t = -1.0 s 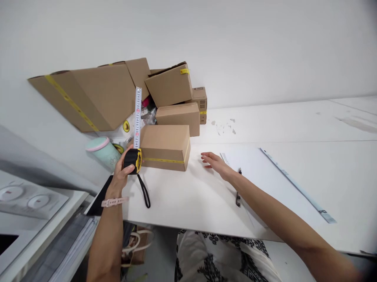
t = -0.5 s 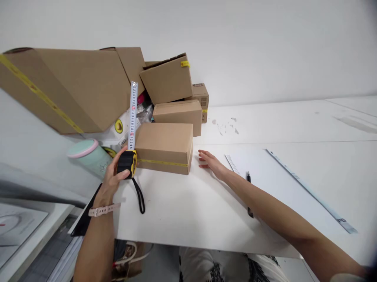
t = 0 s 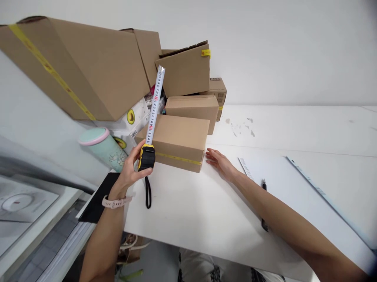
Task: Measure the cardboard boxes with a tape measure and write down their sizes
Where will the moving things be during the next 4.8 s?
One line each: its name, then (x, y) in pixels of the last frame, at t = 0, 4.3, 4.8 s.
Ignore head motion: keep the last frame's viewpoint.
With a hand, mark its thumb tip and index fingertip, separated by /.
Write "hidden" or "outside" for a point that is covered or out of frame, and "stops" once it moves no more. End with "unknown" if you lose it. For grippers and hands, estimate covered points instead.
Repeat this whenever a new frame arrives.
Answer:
right hand: (210, 150)/(205, 150) (252, 149)/(244, 150) (252, 150)/(245, 151)

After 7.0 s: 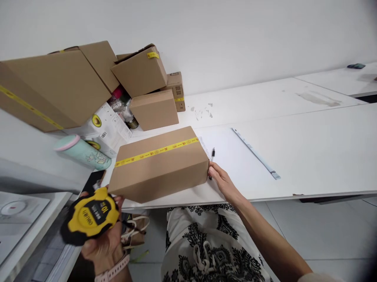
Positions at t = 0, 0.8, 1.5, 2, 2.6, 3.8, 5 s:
yellow and black tape measure: (91, 215) (148, 135) (166, 129) stops
cardboard box with yellow tape: (160, 164) (161, 146) stops
black and clear pen: (212, 159) (212, 159) (230, 144) (227, 151) (227, 153) (225, 157) (226, 156)
left hand: (97, 231)/(88, 194) (160, 147)/(145, 122) (222, 194)/(228, 185) (224, 202)/(232, 184) (222, 195)/(228, 183) (222, 192)/(225, 180) (222, 192)/(226, 180)
right hand: (208, 167)/(200, 161) (205, 138)/(206, 147) (227, 143)/(222, 141) (224, 151)/(215, 157) (213, 161)/(219, 166) (213, 166)/(220, 170) (214, 166)/(221, 169)

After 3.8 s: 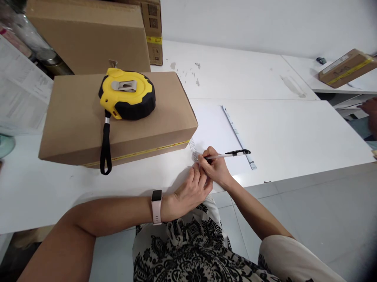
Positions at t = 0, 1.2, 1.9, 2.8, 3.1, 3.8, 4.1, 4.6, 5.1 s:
right hand: (198, 156)/(205, 161) (199, 155)/(206, 160) (200, 154)/(207, 159) (200, 155)/(207, 159) (200, 154)/(207, 159) (202, 155)/(208, 158) (201, 154)/(208, 158) (201, 154)/(209, 159) (210, 145)/(209, 145)

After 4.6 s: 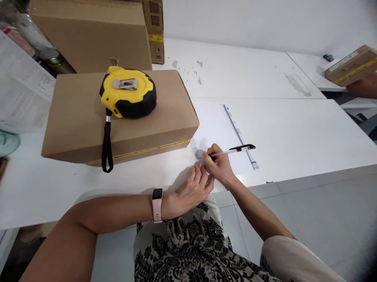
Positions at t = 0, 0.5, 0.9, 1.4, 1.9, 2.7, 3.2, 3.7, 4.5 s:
yellow and black tape measure: (128, 92) (128, 92) (128, 92) (127, 93) (143, 113) (60, 140) outside outside (10, 81)
black and clear pen: (228, 152) (231, 160) (211, 163) (212, 172) stops
left hand: (206, 186)/(213, 172) (205, 187)/(212, 175) (207, 196)/(213, 176) (153, 107)/(95, 31) (168, 131)/(120, 78) unknown
right hand: (203, 154)/(210, 158) (211, 145)/(211, 145) (211, 147)/(201, 136) (207, 145)/(199, 140) (222, 144)/(216, 136) (242, 87)/(246, 112) (182, 95)/(189, 100) (175, 88)/(158, 83) (169, 90)/(161, 96)

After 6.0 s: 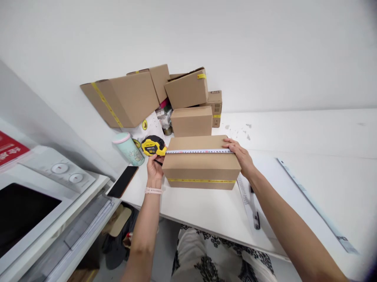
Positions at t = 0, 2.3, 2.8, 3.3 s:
yellow and black tape measure: (153, 146) (256, 237) (248, 236) (175, 208)
left hand: (157, 152)/(158, 147) (278, 256)/(229, 210) (277, 259)/(222, 208) (169, 221)/(161, 190)
right hand: (228, 144)/(222, 147) (214, 133)/(214, 137) (214, 133)/(214, 136) (250, 126)/(245, 134)

